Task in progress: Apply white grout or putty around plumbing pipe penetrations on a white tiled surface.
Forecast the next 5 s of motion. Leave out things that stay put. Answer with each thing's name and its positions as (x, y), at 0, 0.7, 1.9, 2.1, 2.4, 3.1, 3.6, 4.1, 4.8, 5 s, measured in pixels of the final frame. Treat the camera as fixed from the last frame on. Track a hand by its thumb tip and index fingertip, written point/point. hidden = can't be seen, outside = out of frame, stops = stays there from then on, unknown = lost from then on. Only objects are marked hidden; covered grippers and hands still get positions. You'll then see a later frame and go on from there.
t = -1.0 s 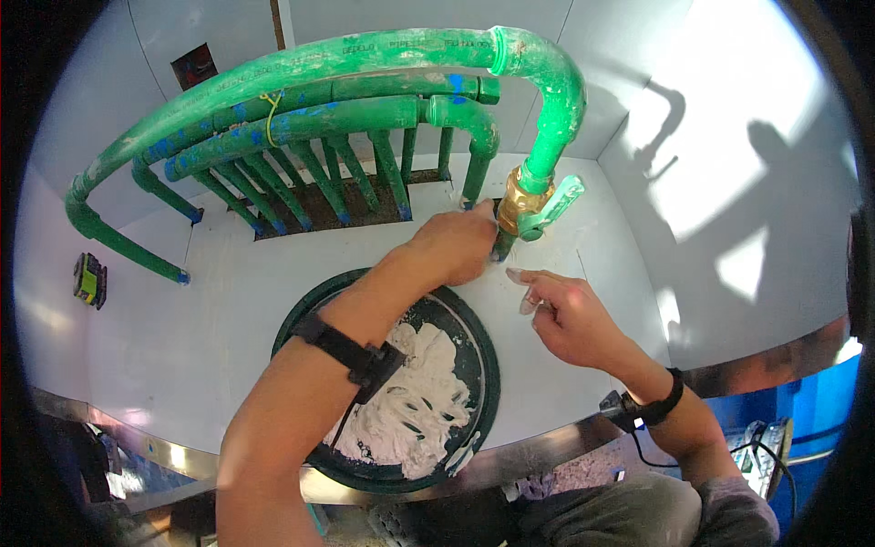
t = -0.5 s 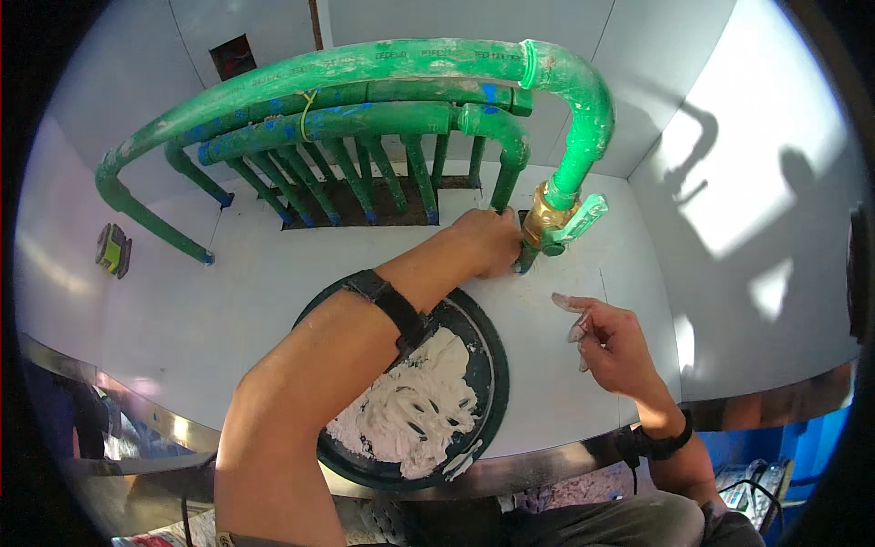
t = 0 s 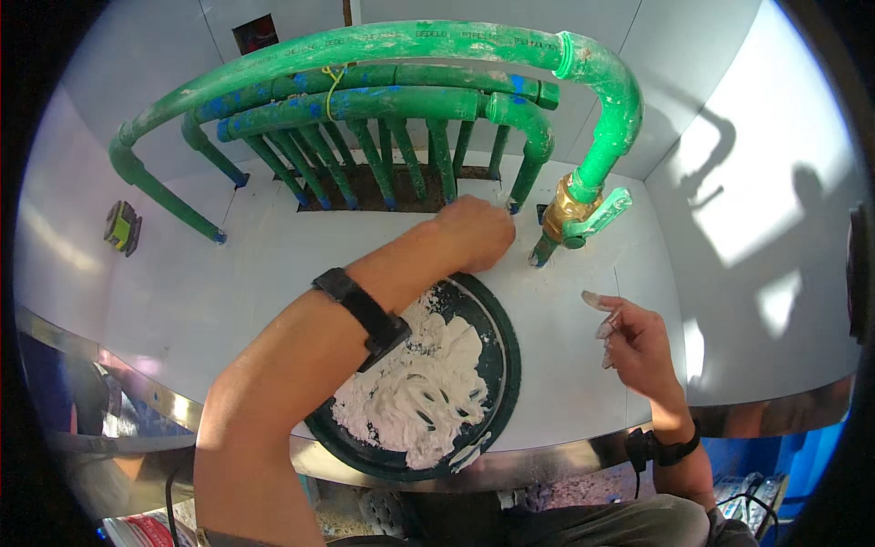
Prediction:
left hand: (483, 245)/(484, 239) (502, 210)/(506, 164) (486, 242)/(482, 205) (487, 240)/(482, 207) (492, 243)/(494, 208) (517, 238)/(529, 223) (495, 212)/(494, 197) (481, 219)/(488, 203) (489, 223)/(488, 218) (493, 224)/(492, 217)
right hand: (612, 336)/(605, 339) (639, 297)/(625, 292) (622, 202)/(579, 189) (630, 203)/(587, 190) (576, 178)/(557, 175) (660, 215)/(647, 197) (442, 423)/(399, 405) (458, 437)/(420, 414) (468, 387)/(433, 373) (467, 392)/(422, 381)

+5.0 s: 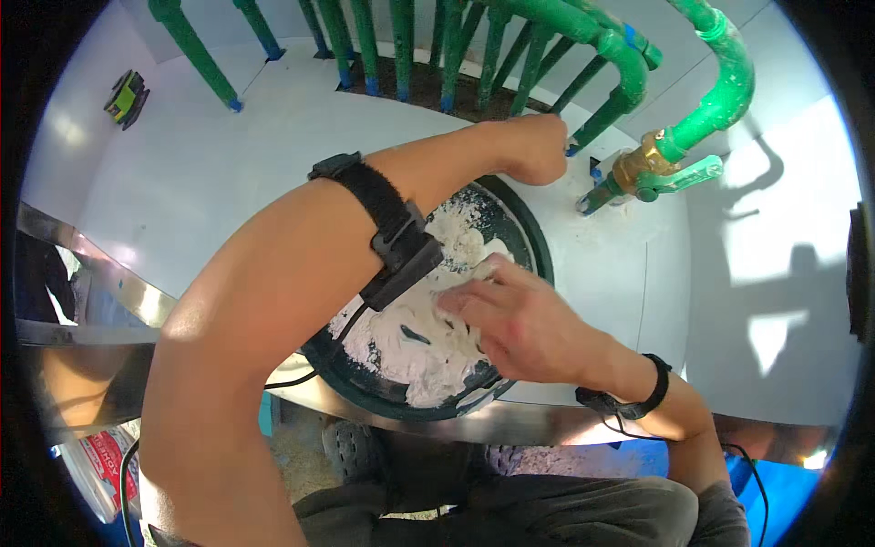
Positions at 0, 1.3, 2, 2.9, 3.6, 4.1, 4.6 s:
lump of white putty: (483, 272) (600, 154) (708, 214) (476, 324) (648, 139) (585, 160) hidden
left hand: (549, 158)/(545, 153) (574, 201)/(568, 175) (558, 171)/(569, 155) (548, 169)/(548, 169) (561, 184)/(580, 178) (539, 195)/(543, 194) (562, 202)/(562, 204)
right hand: (493, 325)/(450, 301) (606, 143)/(602, 129) (707, 203)/(703, 189) (501, 351)/(462, 329) (676, 148)/(667, 134) (591, 153)/(583, 141) (622, 148)/(603, 147)

